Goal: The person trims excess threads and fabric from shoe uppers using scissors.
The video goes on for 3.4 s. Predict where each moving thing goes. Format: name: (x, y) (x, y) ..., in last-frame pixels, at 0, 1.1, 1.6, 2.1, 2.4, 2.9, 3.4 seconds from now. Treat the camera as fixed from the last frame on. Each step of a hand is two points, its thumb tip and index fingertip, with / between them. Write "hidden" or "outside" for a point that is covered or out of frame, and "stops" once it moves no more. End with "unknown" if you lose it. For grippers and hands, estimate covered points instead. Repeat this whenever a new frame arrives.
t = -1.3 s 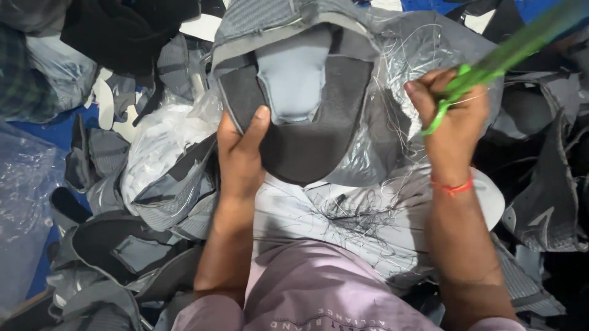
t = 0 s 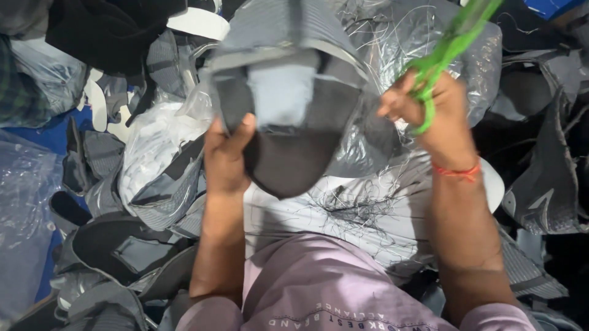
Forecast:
grey and black shoe upper: (287, 97) (213, 72) (255, 83) (254, 86) (266, 79) (249, 74) hidden
green scissors: (446, 51) (334, 125) (348, 100) (359, 88) (387, 59) (375, 54) (364, 64)
left hand: (247, 120)/(245, 106) (201, 105)/(193, 80) (235, 123)/(238, 107) (232, 122)/(234, 100) (240, 125)/(237, 112) (237, 111)/(224, 84) (455, 262)/(490, 251)
right hand: (386, 98)/(403, 99) (348, 172)/(327, 166) (335, 157)/(346, 149) (343, 140)/(373, 127) (358, 107)/(374, 110) (356, 91)/(365, 107) (346, 95)/(355, 110)

